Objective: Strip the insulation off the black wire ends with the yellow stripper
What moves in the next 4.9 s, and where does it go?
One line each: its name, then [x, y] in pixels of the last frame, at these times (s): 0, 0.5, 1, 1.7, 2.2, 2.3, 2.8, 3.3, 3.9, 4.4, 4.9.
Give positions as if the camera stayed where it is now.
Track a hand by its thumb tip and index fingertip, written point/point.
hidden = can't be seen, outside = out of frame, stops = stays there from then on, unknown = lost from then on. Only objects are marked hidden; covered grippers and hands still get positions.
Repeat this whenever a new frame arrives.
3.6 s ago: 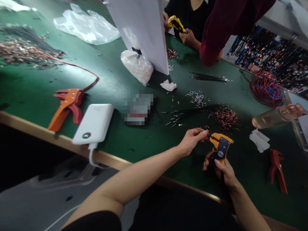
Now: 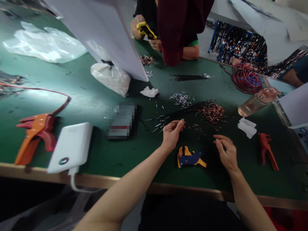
yellow and navy wire stripper: [191, 159] [191, 159] [191, 159] [191, 159] [191, 159] [191, 159] [201, 153] [198, 132] [202, 131] stops
short black wire: [175, 123] [168, 119] [169, 119] [167, 119] [169, 119] [169, 119] [169, 120] [170, 121] [176, 129] [177, 132] [178, 131]
left hand: [185, 120]/[185, 124] [180, 115]/[179, 118] [180, 115]/[179, 117] [177, 114]/[178, 116] [179, 114]/[180, 117] [180, 114]/[181, 117] [180, 114]/[180, 118] [182, 118]/[182, 122] [189, 125]/[190, 129] [192, 129]/[193, 132] [193, 129]/[194, 134]
right hand: [217, 140]/[212, 144] [196, 167]/[194, 151] [198, 160]/[196, 149] [202, 161]/[200, 148] [202, 158]/[200, 145] [202, 158]/[201, 145] [208, 156]/[208, 144] [200, 142]/[192, 137] [200, 142]/[195, 135] [199, 142]/[194, 140] [202, 140]/[198, 142]

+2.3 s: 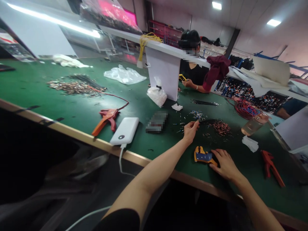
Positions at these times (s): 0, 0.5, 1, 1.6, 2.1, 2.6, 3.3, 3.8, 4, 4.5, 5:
yellow and navy wire stripper: [205, 157] [213, 150] [213, 131] [215, 132] [215, 133] [216, 133] [220, 132] [221, 132] [221, 132] [213, 135] [212, 136]
short black wire: [192, 123] [191, 124] [192, 125] [197, 129] [197, 131] [198, 131] [201, 132] [202, 130] [196, 126] [191, 124] [191, 123]
left hand: [200, 120]/[199, 124] [200, 120]/[199, 124] [201, 123]/[199, 127] [206, 127]/[205, 132] [208, 129]/[208, 133] [209, 130]/[208, 134] [213, 132]/[210, 138] [209, 130]/[205, 132] [205, 127]/[202, 128] [200, 123]/[197, 124] [200, 123]/[196, 124]
right hand: [211, 163]/[210, 152] [217, 157]/[217, 149] [213, 140]/[206, 140] [212, 142]/[208, 140] [212, 142]/[207, 143] [214, 140]/[210, 144] [216, 141]/[212, 137] [217, 140]/[212, 137] [216, 141]/[212, 137] [212, 145]/[205, 141] [212, 146]/[204, 143]

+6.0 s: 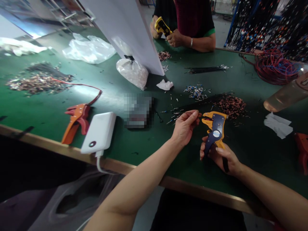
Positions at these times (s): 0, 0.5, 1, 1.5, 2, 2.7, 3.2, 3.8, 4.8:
yellow and navy wire stripper: [216, 132] [218, 132] [219, 130] [195, 156] [195, 156] [195, 156] [195, 156] [195, 156] [231, 139]
short black wire: [188, 113] [188, 113] [179, 108] [172, 103] [187, 112] [195, 119] [182, 112] [177, 107] [183, 110]
left hand: [200, 111]/[196, 112] [201, 113]/[198, 113] [191, 105]/[188, 108] [184, 100]/[182, 102] [201, 111]/[198, 112] [209, 116]/[209, 125] [195, 105]/[197, 114] [189, 101]/[190, 106] [195, 107]/[195, 110]
right hand: [216, 148]/[204, 140] [216, 145]/[208, 145] [216, 145]/[208, 140] [211, 159]/[203, 144] [206, 150]/[204, 139] [217, 135]/[217, 139] [220, 136]/[217, 142] [206, 162]/[199, 146] [222, 152]/[219, 141]

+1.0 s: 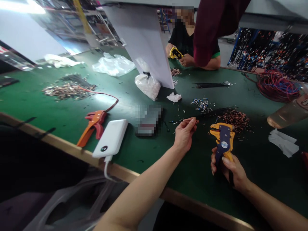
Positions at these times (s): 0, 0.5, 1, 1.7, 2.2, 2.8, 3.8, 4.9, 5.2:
yellow and navy wire stripper: [224, 143] [199, 168] [199, 168] [199, 168] [199, 168] [199, 168] [236, 154] [216, 131] [216, 133]
short black wire: [187, 120] [181, 116] [194, 124] [201, 131] [190, 124] [186, 119] [191, 122] [191, 128] [192, 130]
left hand: [199, 118]/[195, 120] [193, 113]/[190, 115] [207, 124]/[204, 124] [215, 129]/[214, 137] [202, 119]/[203, 126] [196, 114]/[197, 119] [202, 120]/[201, 122] [205, 123]/[204, 124] [206, 125]/[203, 125]
right hand: [221, 158]/[212, 153] [215, 173]/[207, 157] [211, 163]/[209, 151] [222, 148]/[221, 152] [225, 149]/[222, 155] [209, 176]/[203, 158] [227, 166]/[223, 155] [208, 144]/[209, 137] [208, 146]/[208, 139]

